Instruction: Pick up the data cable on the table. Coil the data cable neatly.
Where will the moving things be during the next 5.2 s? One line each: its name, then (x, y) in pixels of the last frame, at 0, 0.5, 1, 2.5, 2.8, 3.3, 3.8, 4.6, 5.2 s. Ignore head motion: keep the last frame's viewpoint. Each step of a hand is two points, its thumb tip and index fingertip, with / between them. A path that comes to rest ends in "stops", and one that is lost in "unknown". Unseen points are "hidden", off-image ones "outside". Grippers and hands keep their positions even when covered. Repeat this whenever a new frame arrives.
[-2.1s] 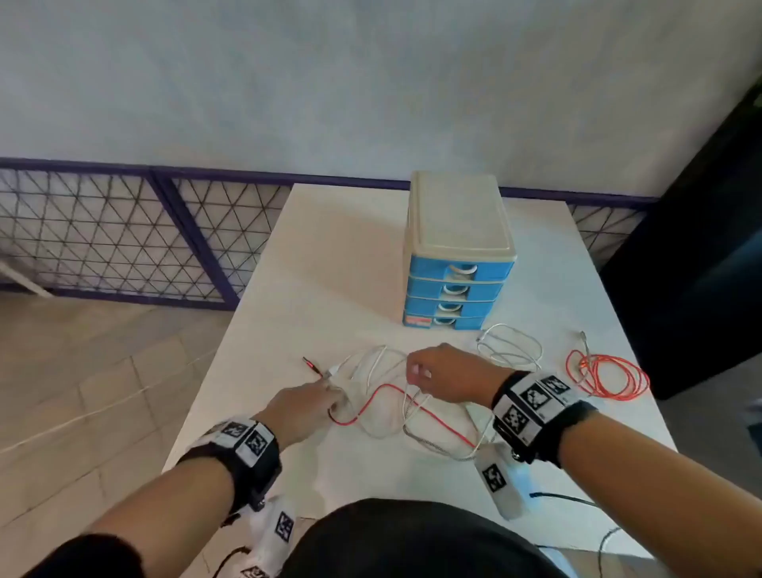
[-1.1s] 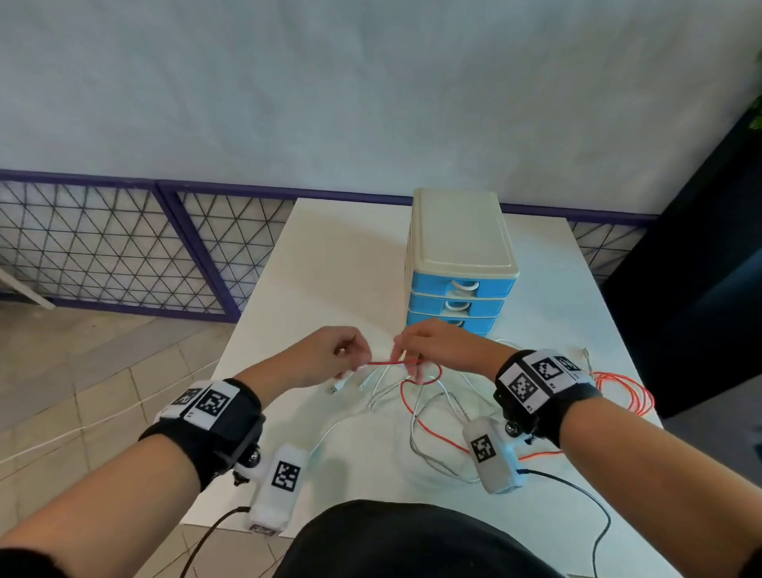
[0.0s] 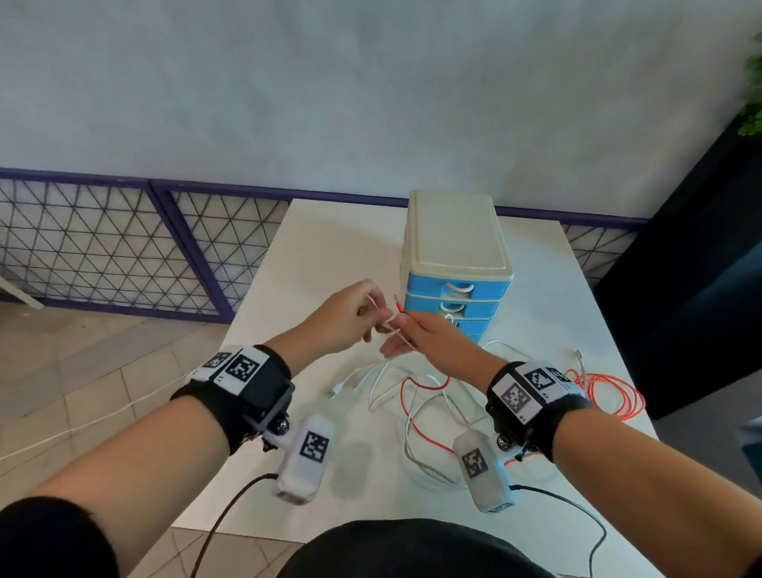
bunch of red and white data cables: (419, 399) (442, 401) (446, 397) (466, 416) (451, 388) (437, 340) (453, 340) (458, 338) (469, 358)
left hand: (389, 309)/(383, 313) (385, 372)/(376, 379) (423, 345)/(423, 348) (375, 388)/(372, 389) (413, 319)/(412, 320) (426, 204)/(437, 213) (436, 341)/(438, 348) (420, 371)/(411, 372) (393, 302)/(402, 296)
right hand: (399, 315)/(382, 332) (435, 324)/(429, 325) (452, 315)/(438, 334) (464, 314)/(459, 335) (460, 279)/(442, 298) (442, 219)/(427, 237) (486, 199)/(476, 224) (487, 213)/(476, 233) (470, 264)/(478, 281)

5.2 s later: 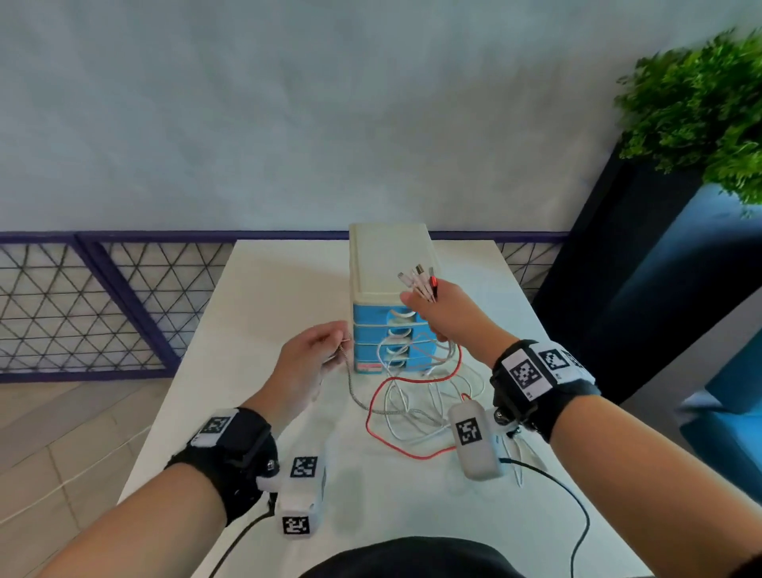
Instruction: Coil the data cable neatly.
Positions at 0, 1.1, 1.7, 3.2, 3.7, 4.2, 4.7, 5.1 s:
bunch of red and white data cables: (417, 381) (403, 382) (392, 360) (393, 313) (394, 325) (399, 337) (401, 345) (382, 332)
left hand: (339, 335)/(347, 328) (333, 265)/(346, 279) (383, 271)/(365, 306) (366, 305)/(383, 326) (384, 290)/(376, 297) (398, 298)/(382, 278) (397, 303)/(364, 272) (374, 280)/(368, 331)
right hand: (406, 291)/(415, 306) (390, 301)/(383, 317) (385, 267)/(364, 282) (450, 198)/(444, 229) (397, 238)/(391, 261) (378, 261)/(359, 281) (376, 272)/(392, 305) (386, 263)/(399, 283)

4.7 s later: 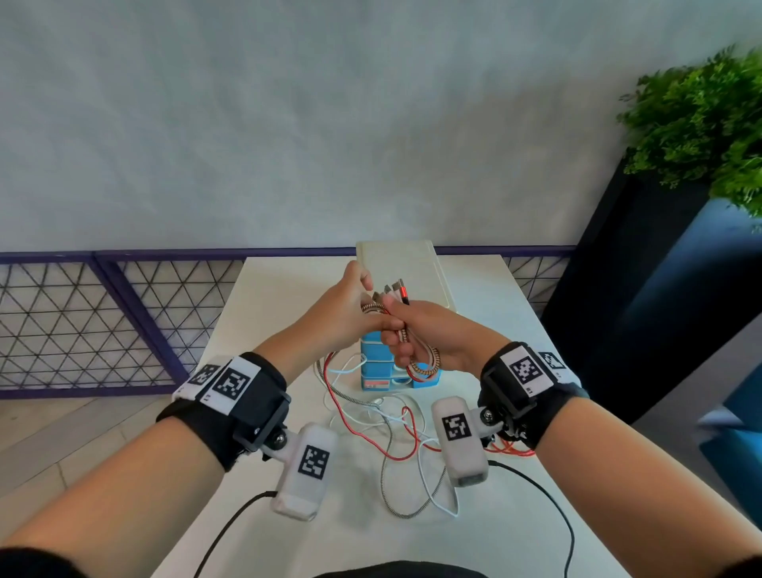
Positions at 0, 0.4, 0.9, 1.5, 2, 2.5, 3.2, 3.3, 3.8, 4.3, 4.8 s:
bunch of red and white data cables: (407, 364) (388, 351) (391, 353) (407, 340) (409, 340) (399, 335) (411, 344) (413, 344) (415, 335) (415, 348) (413, 341)
left hand: (403, 321)/(370, 291) (379, 300)/(374, 350) (371, 289)/(370, 328) (397, 314)/(395, 337) (406, 323)/(401, 350) (420, 346)/(412, 379) (399, 349)/(391, 389) (387, 351)/(380, 386) (385, 308)/(377, 324) (389, 307)/(370, 292) (371, 306)/(368, 335)
right hand: (382, 292)/(398, 324) (392, 283)/(404, 303) (393, 279)/(403, 307) (397, 259)/(401, 298) (381, 269)/(386, 299) (405, 240)/(394, 270) (435, 231)/(428, 258) (441, 227)/(439, 252) (392, 289)/(376, 312) (380, 295)/(365, 325) (377, 321)/(375, 332)

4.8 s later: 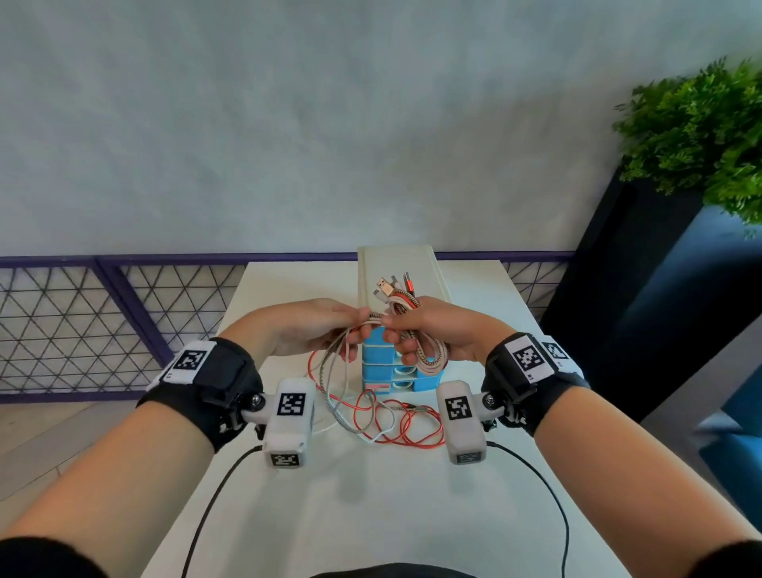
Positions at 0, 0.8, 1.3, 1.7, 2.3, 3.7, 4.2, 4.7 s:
bunch of red and white data cables: (414, 343) (419, 322) (412, 329) (414, 317) (416, 321) (427, 315) (414, 312) (426, 315)
left hand: (373, 309)/(370, 338) (382, 313)/(383, 337) (409, 320)/(406, 328) (425, 332)/(415, 362) (389, 404)/(386, 409) (349, 367)/(375, 351) (398, 305)/(401, 365) (409, 358)/(411, 381)
right hand: (379, 324)/(377, 334) (397, 267)/(398, 292) (363, 287)/(378, 307) (400, 261)/(402, 282) (416, 239)/(421, 262) (431, 234)/(432, 255) (418, 233)/(424, 261) (436, 234)/(436, 261)

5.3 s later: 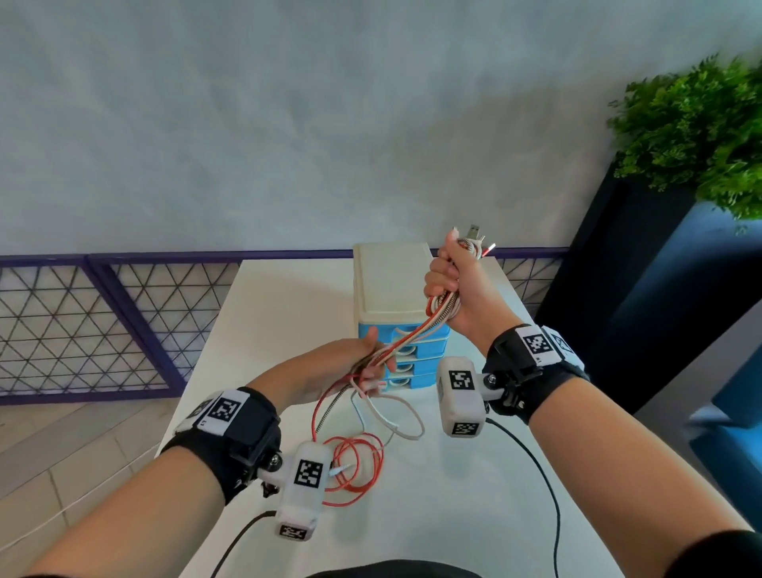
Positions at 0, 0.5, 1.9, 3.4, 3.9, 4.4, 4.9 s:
bunch of red and white data cables: (441, 312) (415, 326) (436, 321) (432, 311) (426, 318) (431, 302) (432, 310)
left hand: (386, 330)/(397, 372) (401, 328)/(389, 312) (361, 301)/(376, 303) (345, 331)/(363, 329) (396, 302)/(392, 329) (370, 287)/(380, 334) (396, 303)/(395, 329)
right hand: (450, 231)/(448, 257) (389, 281)/(391, 300) (404, 316)/(405, 327) (407, 302)/(412, 316) (392, 310)/(399, 322) (406, 290)/(408, 303) (406, 269)/(406, 299)

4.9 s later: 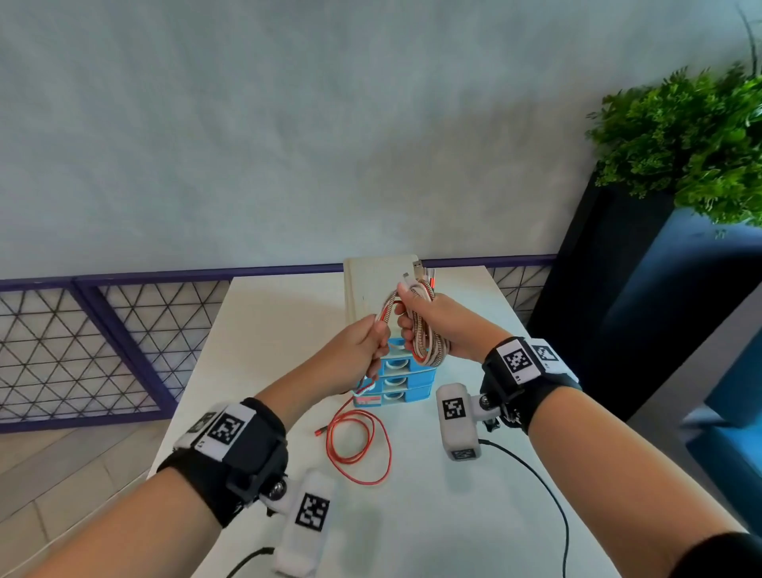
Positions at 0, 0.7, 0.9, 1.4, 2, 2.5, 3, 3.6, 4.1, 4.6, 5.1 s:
bunch of red and white data cables: (421, 324) (411, 321) (410, 320) (423, 311) (419, 303) (427, 303) (436, 310) (398, 345) (409, 355) (409, 343) (400, 342)
left hand: (386, 318)/(385, 344) (408, 328)/(400, 330) (413, 357)/(407, 371) (388, 383)/(395, 404) (377, 321)/(392, 382) (393, 345)/(388, 383) (381, 364)/(375, 377) (392, 364)/(376, 311) (378, 272)/(367, 312) (354, 318)/(365, 324) (402, 326)/(402, 329)
right hand: (394, 284)/(396, 314) (381, 295)/(389, 316) (392, 283)/(389, 303) (414, 253)/(424, 273) (401, 247)/(413, 265) (411, 246)/(424, 265) (404, 265)/(420, 281) (362, 324)/(368, 336) (369, 352)/(374, 356) (386, 311)/(388, 318) (378, 294)/(370, 311)

